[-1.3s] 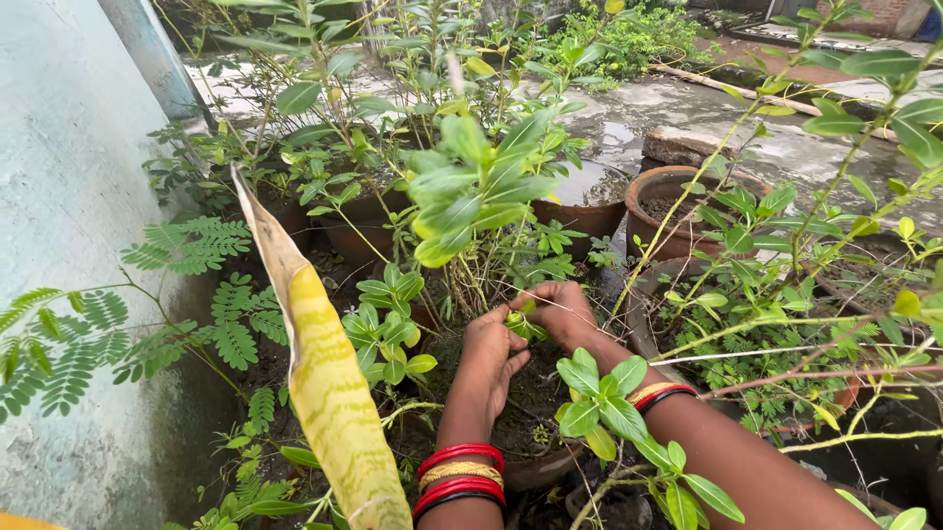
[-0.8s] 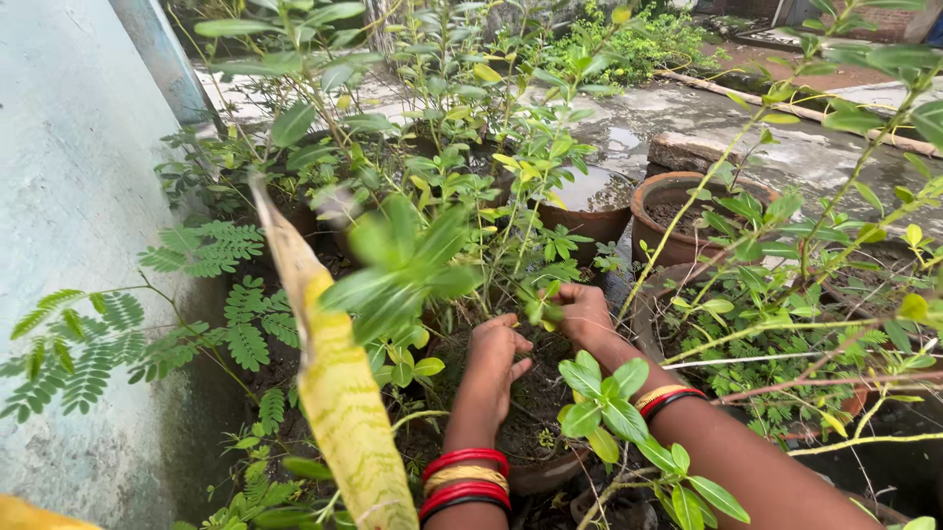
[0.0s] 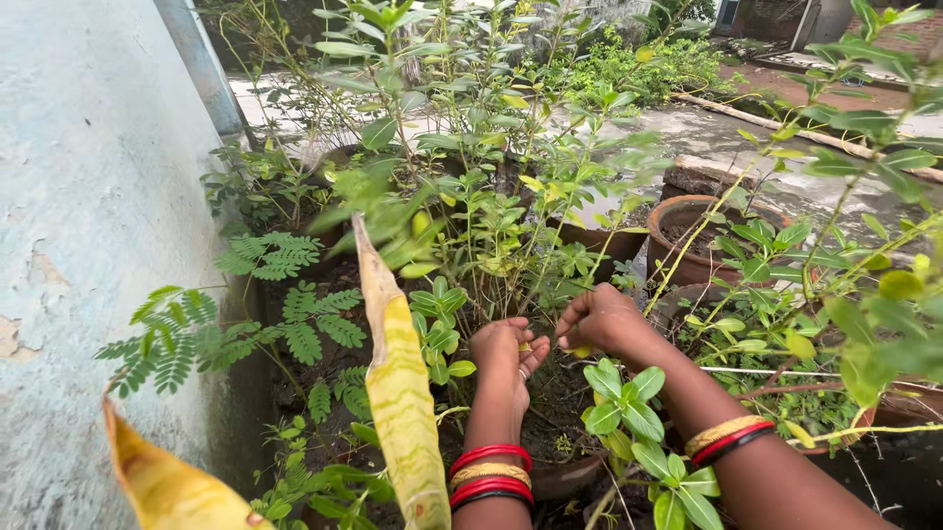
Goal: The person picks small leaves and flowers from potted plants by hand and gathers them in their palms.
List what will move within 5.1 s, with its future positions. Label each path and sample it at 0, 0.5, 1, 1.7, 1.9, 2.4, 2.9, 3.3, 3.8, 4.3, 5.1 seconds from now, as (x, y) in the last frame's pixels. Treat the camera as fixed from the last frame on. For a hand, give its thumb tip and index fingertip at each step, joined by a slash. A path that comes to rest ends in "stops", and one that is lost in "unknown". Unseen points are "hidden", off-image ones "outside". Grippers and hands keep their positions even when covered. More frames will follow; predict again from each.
small yellow-green leaves: (579, 350) (528, 350) hidden hidden hidden hidden hidden hidden hidden hidden hidden
left hand: (520, 332)/(524, 319) (513, 319)/(532, 317) (561, 336)/(569, 343) (562, 330)/(567, 328) (561, 349)/(565, 337) (514, 355)/(505, 366) (507, 372)/(497, 365) (545, 360)/(546, 363) (590, 356)/(597, 373) (555, 343)/(569, 346) (533, 356)/(546, 366)
right hand: (565, 343)/(565, 333) (536, 340)/(521, 329) (557, 338)/(558, 331) (571, 316)/(556, 311) (568, 335)/(553, 328) (541, 418)/(545, 417) (562, 416)/(571, 411) (593, 401)/(571, 393) (737, 473)/(679, 443) outside/(678, 513) (680, 458)/(672, 453)

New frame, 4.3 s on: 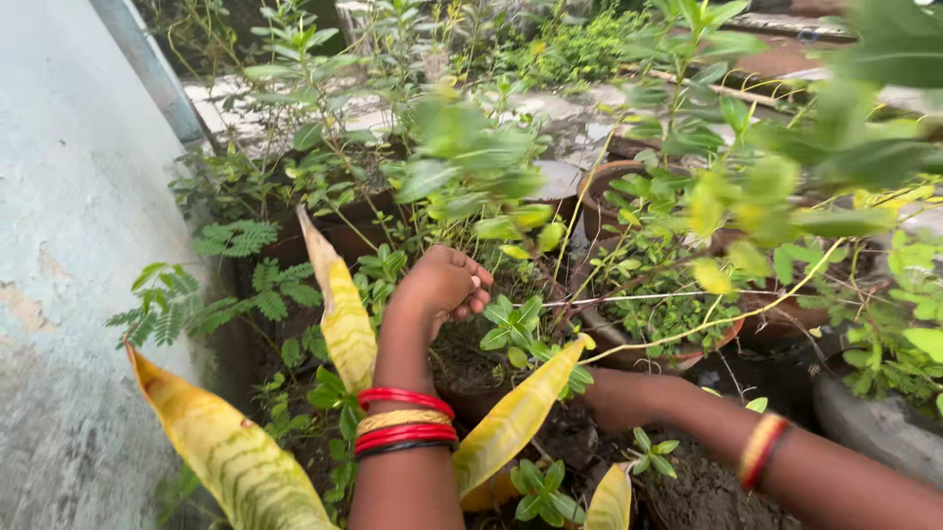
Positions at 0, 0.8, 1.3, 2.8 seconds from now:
left hand: (474, 281)/(486, 282) (461, 295)/(472, 302) (498, 284)/(505, 293) (849, 298)/(853, 314)
right hand: (615, 421)/(596, 412) (590, 367)/(586, 365) (676, 326)/(647, 306) outside

